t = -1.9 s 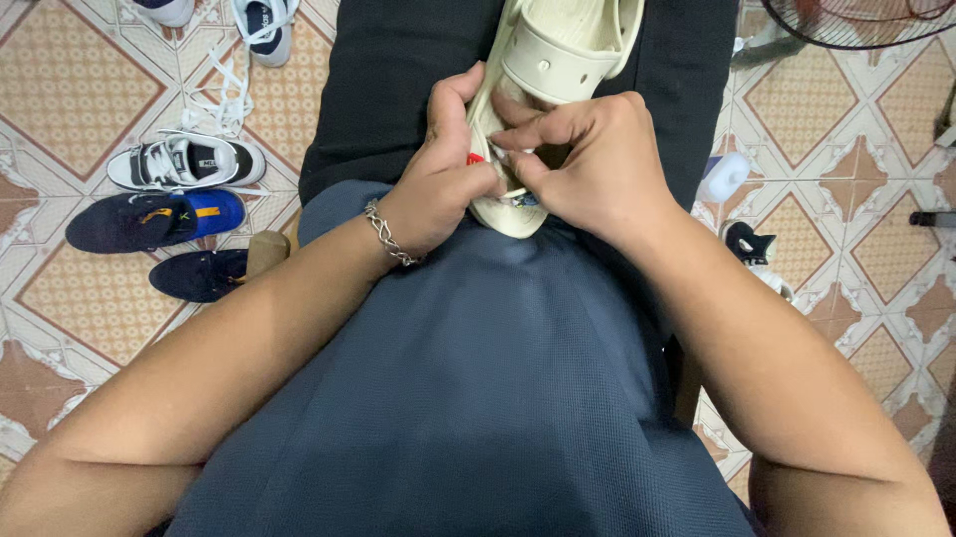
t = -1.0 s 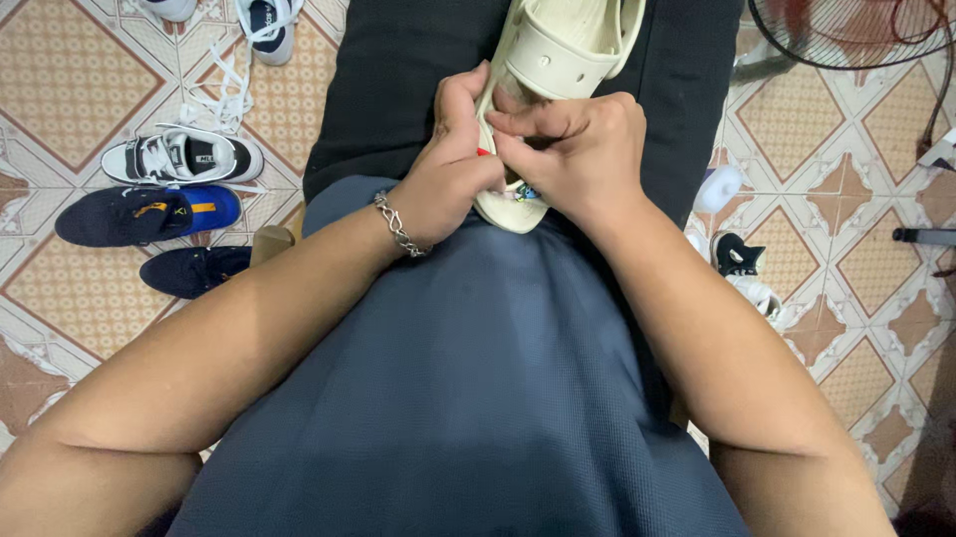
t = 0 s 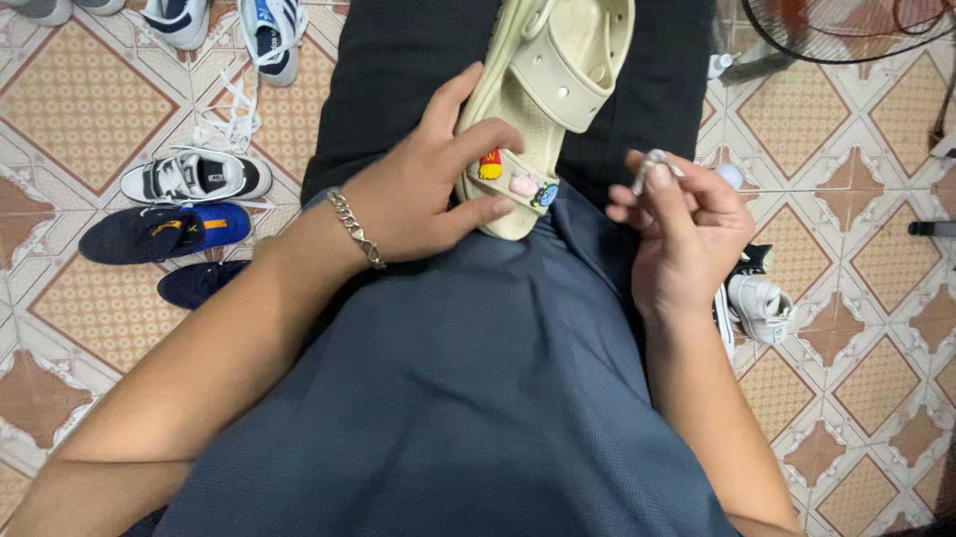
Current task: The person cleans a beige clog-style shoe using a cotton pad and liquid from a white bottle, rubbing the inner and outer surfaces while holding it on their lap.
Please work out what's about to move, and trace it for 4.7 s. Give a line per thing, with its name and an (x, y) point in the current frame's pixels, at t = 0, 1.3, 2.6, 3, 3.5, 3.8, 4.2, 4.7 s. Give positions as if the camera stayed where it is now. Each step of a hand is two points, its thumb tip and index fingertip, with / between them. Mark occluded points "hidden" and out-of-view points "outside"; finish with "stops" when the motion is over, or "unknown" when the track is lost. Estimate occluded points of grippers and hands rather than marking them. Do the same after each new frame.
beige clog shoe with charms: (544, 101) (557, 76) (545, 121) (546, 131) (548, 132) (544, 131) (551, 130) (521, 98)
small white cotton pad: (651, 172) (546, 187) (536, 222) (535, 238) (540, 242) (530, 231) (531, 229) (588, 206)
left hand: (510, 200)/(514, 145) (513, 97)/(510, 91) (518, 197)/(511, 177) (521, 201)/(515, 183) (521, 205)/(512, 186) (520, 202)/(514, 183) (521, 203)/(518, 185) (527, 213)/(529, 173)
right hand: (654, 173)/(657, 163) (560, 192)/(570, 178) (537, 219)/(548, 215) (538, 240)/(547, 237) (551, 235)/(561, 229) (543, 231)/(550, 224) (537, 230)/(545, 219) (583, 188)/(594, 186)

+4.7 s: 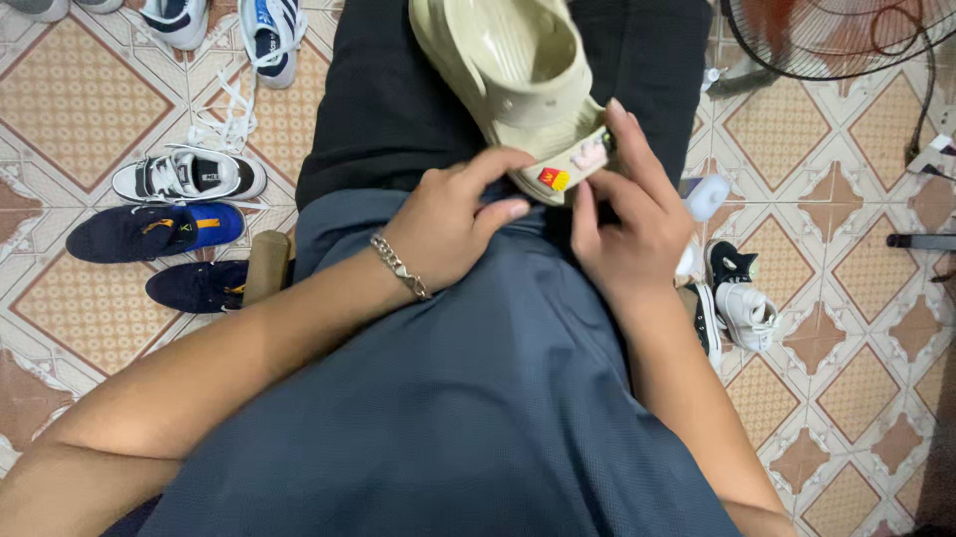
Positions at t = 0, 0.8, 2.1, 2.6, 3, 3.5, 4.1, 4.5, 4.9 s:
beige clog shoe with charms: (517, 92) (506, 136) (487, 163) (484, 161) (481, 155) (473, 166) (475, 167) (470, 165) (463, 154)
small white cotton pad: (585, 199) (682, 157) (589, 183) (585, 176) (584, 177) (582, 169) (580, 160) hidden hidden
left hand: (525, 208)/(526, 168) (473, 190)/(428, 104) (464, 209)/(407, 143) (447, 212)/(399, 147) (447, 207)/(393, 142) (451, 203)/(397, 142) (445, 206)/(396, 142) (444, 210)/(391, 135) (437, 212)/(385, 134)
right hand: (579, 182)/(591, 180) (681, 161)/(689, 162) (596, 187)/(600, 180) (592, 168)/(601, 170) (581, 186)/(596, 181) (572, 189)/(583, 185) (586, 170)/(592, 172) (582, 148)/(596, 152) (560, 135)/(573, 147)

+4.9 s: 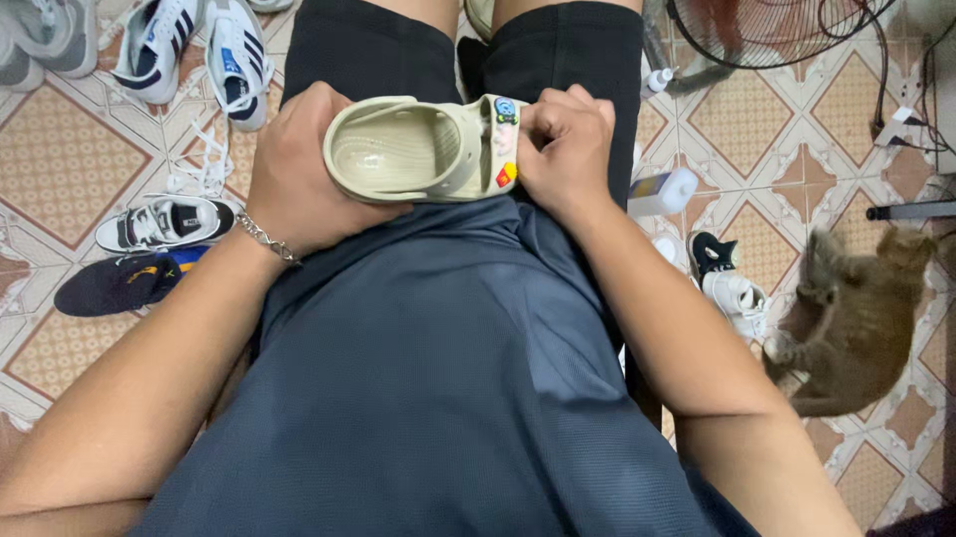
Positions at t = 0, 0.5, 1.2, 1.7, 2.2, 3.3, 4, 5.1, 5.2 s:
beige clog shoe with charms: (426, 148) (430, 144) (437, 159) (478, 116) (533, 34) (510, 110) (513, 104) (503, 104) (498, 104)
small white cotton pad: hidden hidden (572, 109) (646, 98) (537, 51) (556, 125) (533, 130) hidden hidden
left hand: (408, 203)/(354, 133) (411, 206)/(354, 134) (435, 229)/(374, 96) (483, 157)/(482, 106) outside/(495, 17) (518, 207)/(513, 155) (515, 181)/(503, 181) stops
right hand: (513, 130)/(526, 140) (518, 112)/(528, 113) (581, 125)/(588, 126) (658, 108)/(636, 91) (550, 71)/(556, 51) (570, 132)/(572, 119) (540, 124)/(550, 114) (540, 146)/(533, 133) (531, 146)/(522, 136)

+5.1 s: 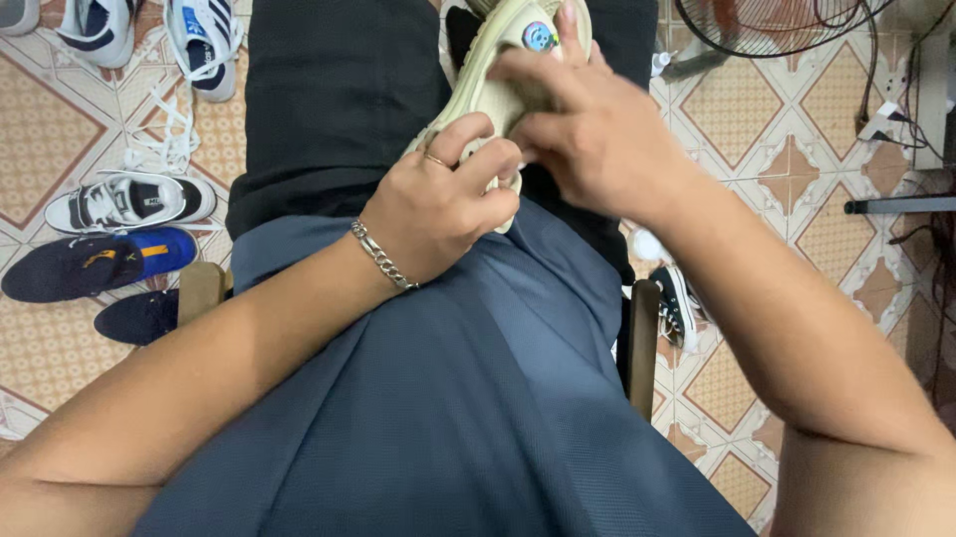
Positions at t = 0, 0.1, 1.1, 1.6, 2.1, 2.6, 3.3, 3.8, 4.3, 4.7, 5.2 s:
beige clog shoe with charms: (490, 101) (484, 101) (484, 102) (512, 115) (494, 207) (452, 250) stops
small white cotton pad: hidden hidden hidden (632, 72) (777, 7) (680, 117) hidden hidden hidden outside outside
large white plastic bottle: (663, 167) (663, 167) (663, 167) (663, 167) (663, 167) (663, 167) (637, 187) (687, 99) outside hidden hidden
left hand: (507, 195)/(496, 199) (505, 194)/(492, 200) (499, 194)/(490, 197) (503, 185)/(502, 185) (477, 196)/(552, 86) outside (419, 64)/(414, 18) (438, 14)/(417, 2) outside outside outside
right hand: (532, 154)/(525, 141) (522, 155)/(513, 144) (521, 154)/(510, 144) (642, 55)/(645, 55) (772, 16)/(773, 25) (693, 117)/(694, 132) (631, 182)/(663, 205) (645, 139)/(682, 132) outside outside outside

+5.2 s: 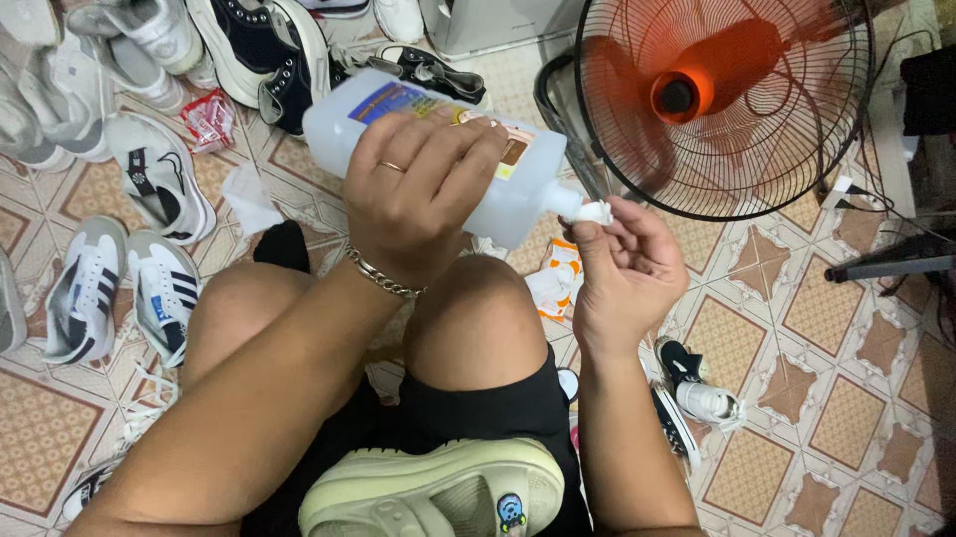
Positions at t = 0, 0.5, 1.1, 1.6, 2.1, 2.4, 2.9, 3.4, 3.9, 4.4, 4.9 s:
beige clog shoe with charms: (430, 495) (430, 495) (430, 495) (430, 495) (437, 448) (434, 418) (403, 290) (409, 274) (428, 284) (431, 310) (426, 324)
small white cotton pad: (595, 213) (588, 210) (632, 190) hidden hidden hidden (630, 244) (535, 277) (467, 300) (448, 330) (450, 326)
large white plastic bottle: (436, 157) (441, 142) (528, 196) (561, 157) (541, 182) (532, 196) (532, 196) hidden hidden hidden hidden
left hand: (486, 160)/(497, 128) (497, 153)/(505, 139) (545, 209)/(504, 129) (549, 232)/(553, 127) (416, 452)/(431, 425) (435, 459)/(456, 412) (414, 327)/(392, 297) (414, 311)/(406, 279) (407, 315)/(413, 265) (404, 385)/(394, 331) (395, 381)/(385, 341)
right hand: (586, 223)/(617, 202) (572, 221)/(605, 199) (601, 204)/(605, 180) (514, 216)/(559, 182) (514, 225)/(543, 218) (520, 239)/(546, 231) (613, 245)/(637, 227) (523, 276)/(521, 256) (471, 307)/(476, 287) (477, 333)/(459, 328) (468, 332)/(459, 325)

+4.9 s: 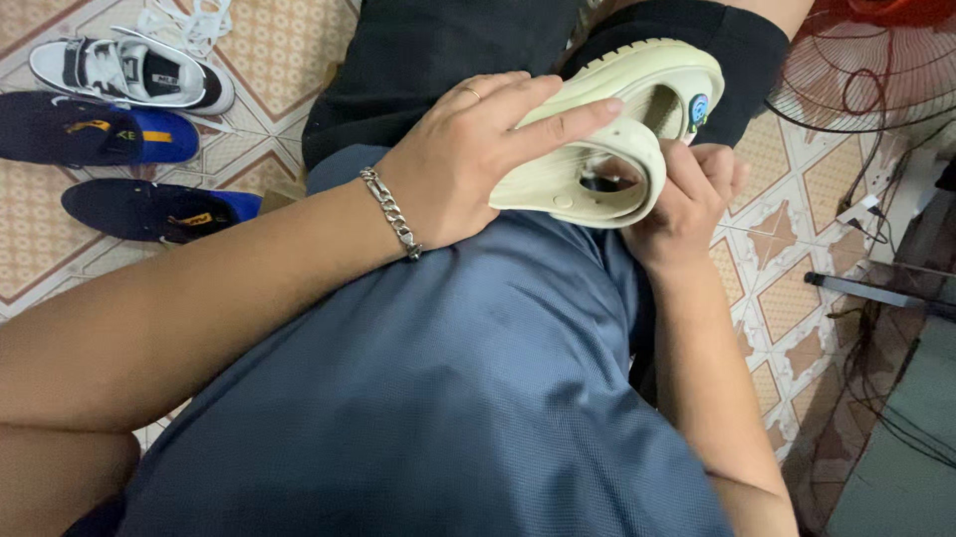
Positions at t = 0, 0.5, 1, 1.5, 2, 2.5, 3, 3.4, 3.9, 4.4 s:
small white cotton pad: (595, 163) (543, 182) (571, 187) hidden hidden hidden hidden (540, 187) (563, 183) hidden
left hand: (530, 177)/(609, 110) (510, 181)/(572, 56) (516, 181)/(566, 59) (493, 185)/(566, 48) (504, 187)/(567, 50) (496, 189)/(568, 49) (500, 197)/(567, 48) (509, 184)/(570, 45) (505, 186)/(563, 39) (514, 195)/(556, 55)
right hand: (605, 181)/(610, 166) (575, 195)/(585, 179) (574, 190)/(591, 173) (557, 196)/(574, 171) (564, 197)/(587, 163) (568, 190)/(594, 152) (597, 184)/(596, 178) (564, 189)/(564, 178) (576, 189)/(571, 164) (661, 166)/(662, 164)

